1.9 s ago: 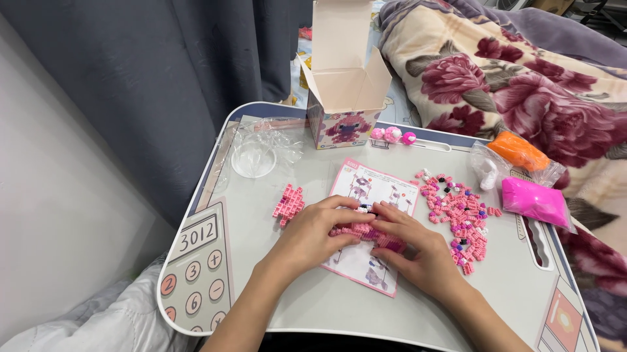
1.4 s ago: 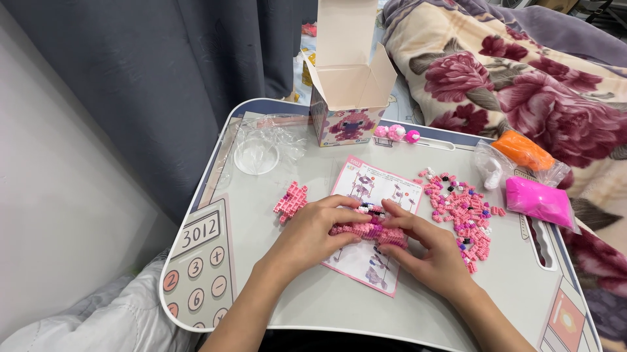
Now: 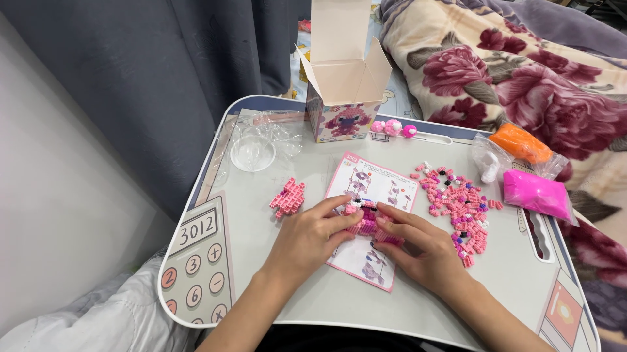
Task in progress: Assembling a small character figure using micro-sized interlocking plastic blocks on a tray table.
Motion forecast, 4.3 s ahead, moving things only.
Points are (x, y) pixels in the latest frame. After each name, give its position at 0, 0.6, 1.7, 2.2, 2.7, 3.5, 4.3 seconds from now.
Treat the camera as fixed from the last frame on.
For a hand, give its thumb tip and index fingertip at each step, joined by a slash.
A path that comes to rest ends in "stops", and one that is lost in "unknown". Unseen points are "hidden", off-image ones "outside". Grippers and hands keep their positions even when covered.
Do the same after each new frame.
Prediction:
pink block figure head: (366, 221) (369, 223) (421, 238) (447, 269) (433, 255) (388, 222) (365, 220)
left hand: (353, 233)/(360, 216) (355, 233)/(362, 220) (441, 275)/(427, 216) (467, 310)/(460, 244) (467, 303)/(435, 226) (364, 173)/(385, 207) (322, 163)/(334, 212)
right hand: (377, 248)/(378, 225) (378, 250)/(383, 235) (437, 270)/(457, 198) (458, 296)/(488, 223) (430, 292)/(468, 218) (376, 253)/(413, 183) (356, 249)/(374, 215)

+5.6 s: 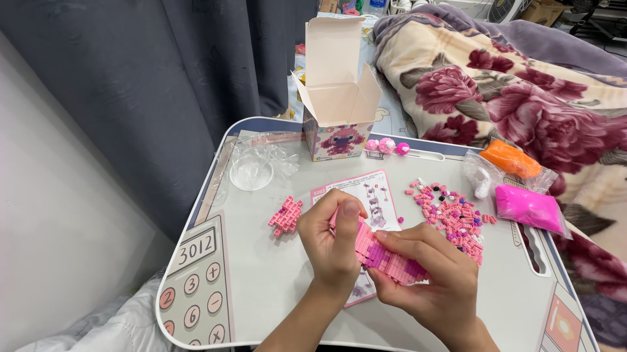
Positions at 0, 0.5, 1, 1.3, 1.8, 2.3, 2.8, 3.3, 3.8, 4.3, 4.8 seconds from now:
pink block figure head: (377, 251) (375, 247) (372, 243) (370, 233) (391, 229) (403, 243) (399, 252) (412, 232) (401, 220) (404, 220) (410, 222)
left hand: (351, 200)/(362, 223) (328, 206)/(358, 222) (322, 206)/(355, 221) (326, 204)/(359, 215) (410, 259)/(390, 191) (410, 281)/(403, 211) (402, 289)/(401, 221) (380, 266)/(379, 196) (382, 237)/(382, 206) (387, 244)/(383, 205) (412, 260)/(406, 192)
right hand: (369, 264)/(383, 238) (367, 262)/(376, 233) (364, 261)/(370, 229) (357, 264)/(368, 219) (414, 245)/(402, 211) (420, 268)/(424, 231) (407, 282)/(419, 246) (415, 275)/(442, 173) (392, 242)/(431, 175) (385, 251)/(395, 203) (382, 250)/(396, 221)

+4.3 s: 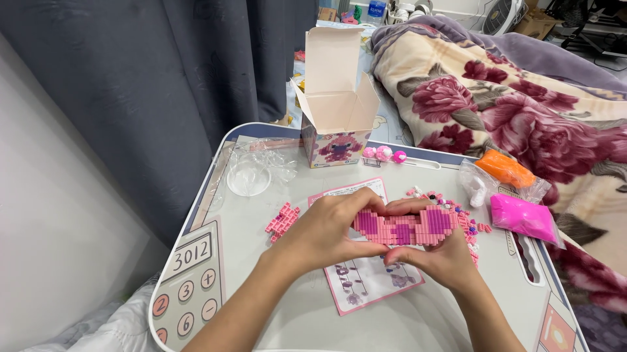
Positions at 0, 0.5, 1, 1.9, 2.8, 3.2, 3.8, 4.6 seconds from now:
pink block figure head: (403, 229) (408, 230) (411, 228) (394, 232) (378, 236) (378, 235) (400, 230) (388, 235)
left hand: (386, 252)/(381, 214) (411, 269)/(405, 201) (416, 268)/(412, 202) (391, 260)/(383, 208) (390, 281)/(394, 196) (395, 277)/(395, 204) (391, 259)/(389, 204) (398, 261)/(386, 210)
right hand: (383, 260)/(393, 211) (379, 258)/(394, 229) (381, 245)/(396, 220) (383, 253)/(385, 199) (370, 260)/(380, 211) (370, 255)/(377, 217) (412, 253)/(426, 201) (385, 254)/(388, 208)

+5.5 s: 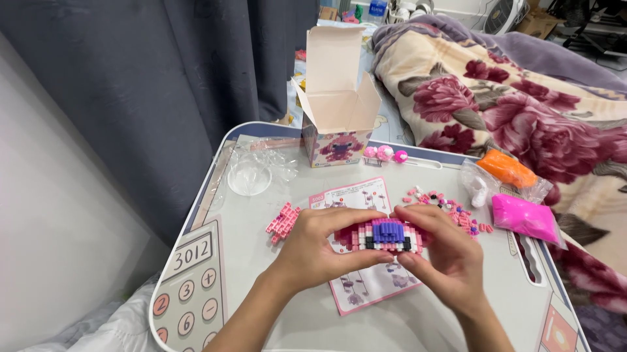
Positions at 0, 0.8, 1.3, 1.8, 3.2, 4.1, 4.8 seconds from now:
pink block figure head: (385, 236) (390, 229) (386, 224) (408, 238) (380, 225) (394, 215) (395, 224)
left hand: (388, 262)/(383, 216) (370, 207)/(381, 220) (372, 221)/(379, 221) (406, 256)/(420, 210) (381, 235)/(377, 210) (401, 242)/(380, 217) (387, 233)/(379, 207)
right hand: (401, 256)/(402, 212) (408, 215)/(399, 212) (402, 203)/(394, 214) (406, 201)/(383, 207) (395, 230)/(389, 210) (387, 229)/(392, 197) (386, 251)/(402, 217)

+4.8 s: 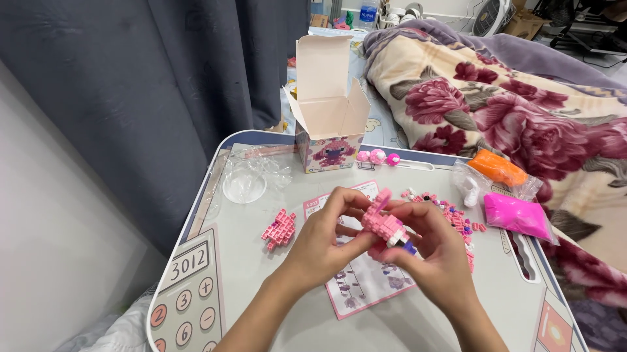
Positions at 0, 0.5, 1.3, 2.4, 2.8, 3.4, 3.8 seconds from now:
pink block figure head: (386, 226) (398, 235) (387, 235) (387, 257) (390, 226) (408, 219) (397, 232)
left hand: (378, 235)/(370, 210) (390, 295)/(364, 173) (385, 264)/(383, 206) (442, 301)/(405, 225) (424, 265)/(407, 212) (366, 244)/(352, 240) (412, 248)/(399, 211)
right hand: (378, 253)/(393, 219) (382, 255)/(389, 223) (414, 256)/(392, 221) (419, 279)/(397, 246) (414, 222)/(395, 214) (443, 198)/(416, 193) (437, 231)/(408, 219)

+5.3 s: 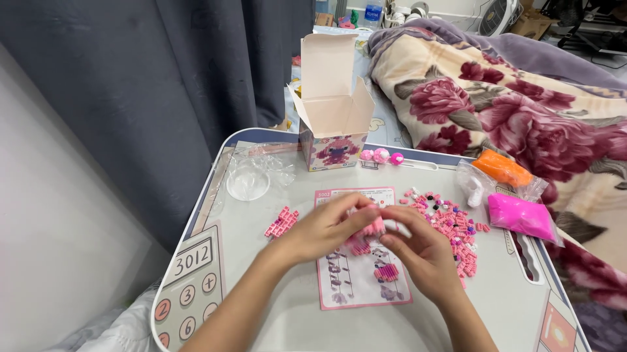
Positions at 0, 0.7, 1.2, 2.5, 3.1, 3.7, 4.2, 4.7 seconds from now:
pink block figure head: (370, 223) (346, 209) (347, 216) (349, 215) (395, 238) (391, 239) (400, 247) (409, 239)
left hand: (376, 209)/(375, 225) (372, 209)/(353, 185) (364, 169)/(349, 184) (339, 237)/(362, 202) (382, 273)/(397, 219) (380, 252)/(383, 216) (423, 284)/(420, 207) (390, 270)/(395, 201)
right hand: (385, 238)/(379, 213) (373, 241)/(364, 232) (299, 162)/(304, 178) (441, 148)/(407, 162) (380, 258)/(391, 224) (385, 268)/(392, 227) (390, 266)/(404, 236) (420, 269)/(427, 229)

